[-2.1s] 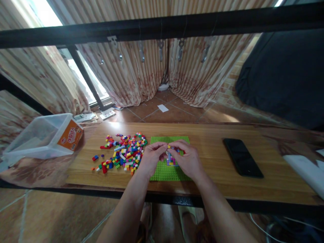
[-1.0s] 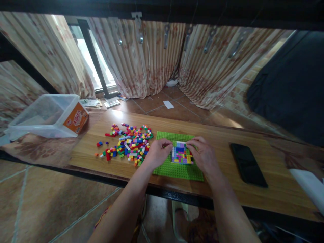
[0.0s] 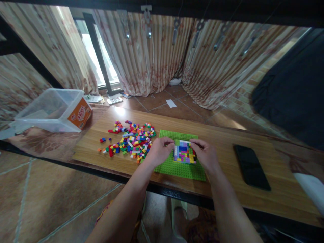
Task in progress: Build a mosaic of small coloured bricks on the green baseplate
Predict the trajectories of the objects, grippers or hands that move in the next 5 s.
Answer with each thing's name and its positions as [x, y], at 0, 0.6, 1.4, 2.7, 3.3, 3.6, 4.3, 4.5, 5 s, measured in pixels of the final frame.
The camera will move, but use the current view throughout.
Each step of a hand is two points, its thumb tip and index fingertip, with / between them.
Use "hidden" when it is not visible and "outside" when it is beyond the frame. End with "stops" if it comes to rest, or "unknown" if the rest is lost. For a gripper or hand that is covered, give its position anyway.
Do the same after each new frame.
small yellow brick: hidden hidden hidden hidden [183, 141] [185, 143] [191, 144] [190, 145] [188, 147]
left hand: [173, 145]/[177, 147] [174, 146]/[177, 148] [145, 143]/[148, 142] [150, 141]/[152, 142] [182, 145]/[182, 146] [184, 146]/[184, 147] [171, 143]/[174, 143] [172, 144]/[175, 144] [172, 145]/[175, 146]
right hand: [191, 143]/[189, 142] [191, 143]/[189, 141] [198, 139]/[194, 139] [197, 139]/[193, 139] [184, 144]/[181, 143] [187, 144]/[184, 143] [193, 144]/[191, 145] [190, 146]/[189, 145] [188, 146]/[188, 146]

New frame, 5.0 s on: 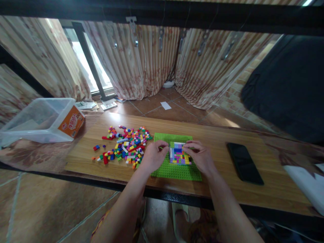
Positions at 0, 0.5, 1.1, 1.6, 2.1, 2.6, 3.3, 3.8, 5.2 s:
tiny pale brick: hidden hidden hidden hidden hidden hidden [165, 148] [176, 146] [185, 147]
left hand: [167, 148]/[170, 148] [169, 150]/[172, 147] [171, 155]/[174, 154] [144, 148]/[149, 148] [141, 161]/[145, 160] [140, 164]/[145, 164] [166, 149]/[164, 151] [175, 149]/[172, 153] [168, 151]/[167, 157]
right hand: [183, 148]/[183, 148] [182, 147]/[184, 146] [182, 147]/[185, 146] [185, 145]/[185, 139] [185, 145]/[184, 140] [185, 145]/[183, 141] [167, 153]/[164, 150] [179, 148]/[172, 144] [186, 149]/[184, 149]

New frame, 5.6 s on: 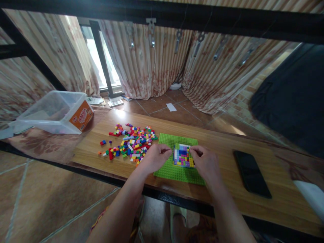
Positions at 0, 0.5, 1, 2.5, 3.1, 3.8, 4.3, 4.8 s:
small pink brick: hidden hidden hidden [150, 165] [168, 151] [190, 149] [192, 150] hidden
left hand: [172, 153]/[171, 158] [171, 153]/[170, 159] [171, 153]/[169, 159] [142, 130]/[142, 135] [144, 132]/[143, 134] [149, 135]/[150, 137] [149, 136]/[150, 138] [149, 136]/[150, 140]
right hand: [191, 150]/[189, 151] [191, 146]/[192, 145] [190, 149]/[190, 144] [151, 167]/[148, 166] [169, 153]/[165, 152] [193, 150]/[190, 149] [192, 150]/[192, 147] [192, 149]/[192, 145]

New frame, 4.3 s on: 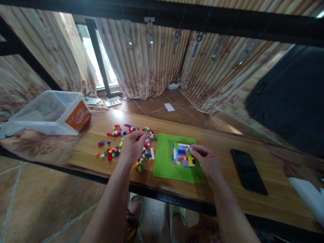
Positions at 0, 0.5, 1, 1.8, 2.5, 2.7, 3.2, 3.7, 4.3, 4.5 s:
small teal brick: hidden hidden hidden hidden hidden hidden [148, 156] [196, 146] [192, 149] [192, 150]
left hand: [148, 136]/[149, 138] [148, 136]/[149, 140] [148, 137]/[150, 141] [145, 137]/[147, 140] [143, 136]/[145, 140] [141, 136]/[144, 140] [142, 136]/[144, 140] [144, 136]/[146, 139] [147, 137]/[149, 141] [146, 137]/[149, 141]
right hand: [191, 150]/[191, 147] [191, 149]/[191, 145] [191, 149]/[190, 146] [176, 153]/[173, 152] [146, 164]/[142, 165] [144, 164]/[141, 163] [149, 158]/[148, 160] [196, 146]/[195, 144] [192, 151]/[191, 149] [192, 151]/[191, 148]

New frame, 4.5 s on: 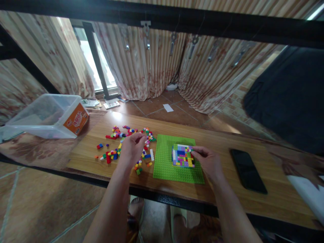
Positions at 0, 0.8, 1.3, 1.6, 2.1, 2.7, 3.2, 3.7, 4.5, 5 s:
long white brick: [152, 155] [152, 155] [152, 155] [152, 155] [149, 152] [166, 148] [184, 151] [187, 151] [187, 152] [180, 153]
left hand: [145, 138]/[148, 143] [145, 138]/[147, 142] [147, 143]/[150, 145] [152, 158]/[158, 150] [151, 157]/[154, 148] [161, 150]/[164, 145] [178, 152]/[184, 148] [175, 150]/[180, 146] [173, 149]/[177, 144] [143, 150]/[149, 148]
right hand: [191, 152]/[190, 149] [191, 147]/[189, 147] [190, 147]/[188, 148] [198, 144]/[192, 147] [202, 142]/[195, 145] [199, 143]/[194, 144] [189, 152]/[184, 150] [192, 154]/[190, 153] [191, 154]/[190, 153] [185, 156]/[184, 157]

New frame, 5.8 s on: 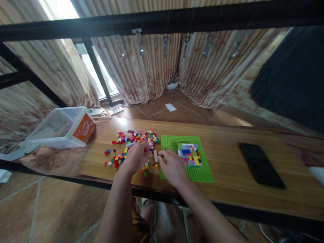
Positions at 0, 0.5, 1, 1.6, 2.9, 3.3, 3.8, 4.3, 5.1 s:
small blue brick: hidden [174, 143] [187, 148] [195, 150] stops
left hand: [150, 152]/[152, 152] [175, 146]/[176, 142] [190, 150]/[188, 148] [187, 152]/[190, 150] [192, 152]/[193, 153] [194, 154]/[193, 155] [184, 151]/[185, 149] [144, 149]/[144, 146] [150, 145]/[151, 142]
right hand: [158, 156]/[156, 159] [175, 149]/[174, 146] [190, 151]/[186, 149] [199, 151]/[195, 151] [195, 146]/[194, 145] [195, 147]/[194, 146] [193, 147]/[193, 147] [197, 146]/[194, 147] [201, 144]/[199, 144]

